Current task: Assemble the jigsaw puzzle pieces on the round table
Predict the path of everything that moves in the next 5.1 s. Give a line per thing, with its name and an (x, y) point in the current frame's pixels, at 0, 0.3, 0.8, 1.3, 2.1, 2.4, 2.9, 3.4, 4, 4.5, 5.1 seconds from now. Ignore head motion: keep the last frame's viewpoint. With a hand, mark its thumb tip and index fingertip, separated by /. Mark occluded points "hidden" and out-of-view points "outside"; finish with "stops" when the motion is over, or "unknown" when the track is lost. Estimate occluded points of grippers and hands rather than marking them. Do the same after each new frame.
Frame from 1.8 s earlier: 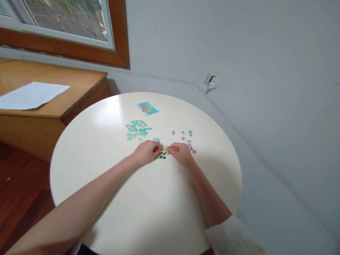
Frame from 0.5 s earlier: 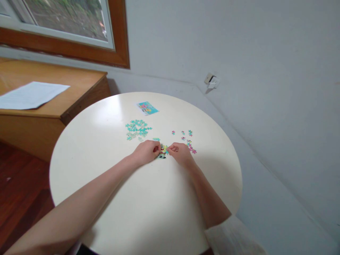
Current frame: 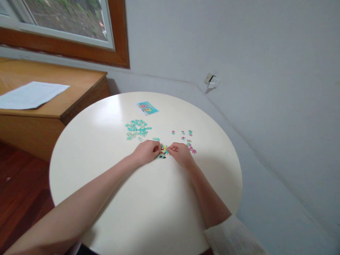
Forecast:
left hand: (157, 151)/(159, 154) (158, 151)/(159, 154) (158, 151)/(159, 154) (158, 151)/(158, 154) (158, 151)/(159, 154) (158, 151)/(159, 154) (158, 151)/(159, 154) (158, 151)/(159, 154) (158, 151)/(159, 154) (164, 153)/(167, 151) (162, 153)/(167, 152)

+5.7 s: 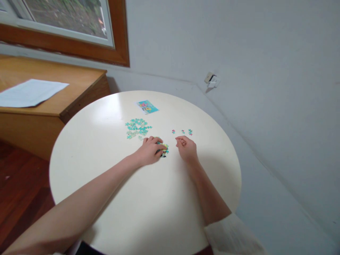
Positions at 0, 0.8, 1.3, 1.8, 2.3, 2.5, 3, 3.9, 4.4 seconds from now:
pink puzzle piece: (183, 137) (183, 137) (183, 137) (183, 137) (183, 137) (183, 137) (179, 139) (177, 142) (178, 142)
left hand: (162, 151)/(167, 151) (156, 143)/(160, 145) stops
right hand: (178, 140)/(174, 140) (198, 140)/(193, 136) (197, 142)/(192, 139) (192, 142)/(187, 140) (184, 141)/(183, 137) (183, 141)/(182, 137) (184, 143)/(178, 138) (178, 142)/(178, 141) (178, 142)/(179, 141)

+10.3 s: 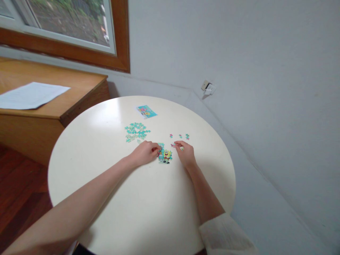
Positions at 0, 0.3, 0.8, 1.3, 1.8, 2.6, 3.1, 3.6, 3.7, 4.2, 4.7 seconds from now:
pink puzzle piece: (173, 145) (172, 145) (165, 147) (163, 147) stops
right hand: (176, 145)/(173, 144) (175, 145)/(172, 144) (168, 147)/(166, 145) (165, 148)/(163, 147) (166, 147)/(163, 146) (166, 148)/(164, 145) (166, 147)/(164, 146) stops

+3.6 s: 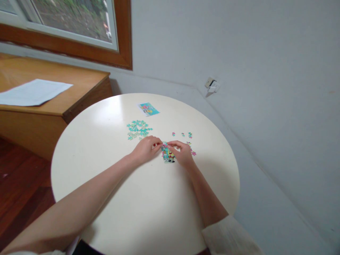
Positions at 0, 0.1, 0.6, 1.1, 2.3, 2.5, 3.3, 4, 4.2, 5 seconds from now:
left hand: (162, 145)/(163, 148) (162, 145)/(162, 147) (162, 145)/(163, 148) (162, 145)/(162, 148) (161, 147)/(162, 149) (160, 147)/(161, 150) (158, 148)/(157, 152) (156, 150)/(156, 153) stops
right hand: (168, 146)/(166, 145) (168, 146)/(166, 145) (168, 145)/(166, 146) (168, 147)/(166, 146) (167, 146)/(165, 147) (167, 147)/(165, 147) (166, 148)/(163, 149) stops

